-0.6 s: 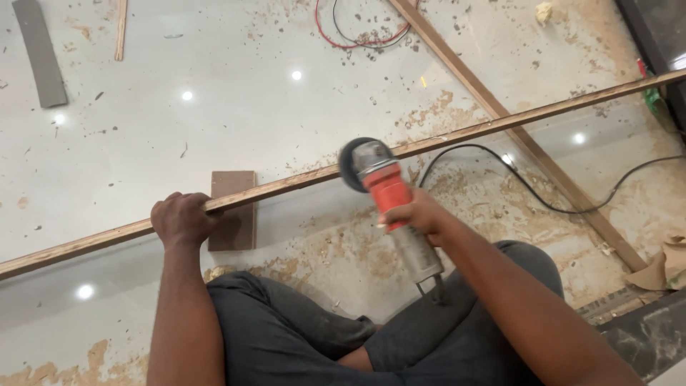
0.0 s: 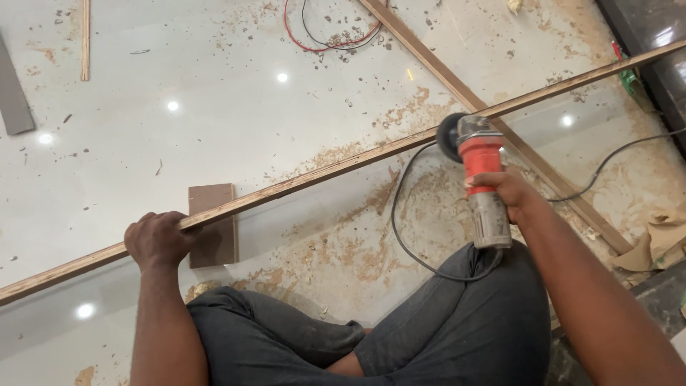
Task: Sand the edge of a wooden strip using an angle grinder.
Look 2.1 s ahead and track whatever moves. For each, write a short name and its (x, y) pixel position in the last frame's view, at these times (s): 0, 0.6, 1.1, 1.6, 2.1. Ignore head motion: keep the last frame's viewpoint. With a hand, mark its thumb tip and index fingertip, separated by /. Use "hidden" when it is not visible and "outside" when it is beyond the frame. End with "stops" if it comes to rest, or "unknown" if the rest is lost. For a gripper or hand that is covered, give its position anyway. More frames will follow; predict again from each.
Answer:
red and grey angle grinder: (481, 172) (433, 203) (432, 205) (425, 213) (357, 232)
long plywood strip: (327, 172) (309, 179) (309, 186) (249, 215) (216, 224)
left hand: (199, 227)/(185, 225) (227, 218)/(219, 218) (289, 201)/(275, 196) (173, 241)/(169, 237) (172, 241)/(173, 238)
right hand: (470, 183)/(469, 178) (426, 232)/(415, 214) (435, 228)/(413, 216) (427, 243)/(406, 224) (357, 264)/(352, 238)

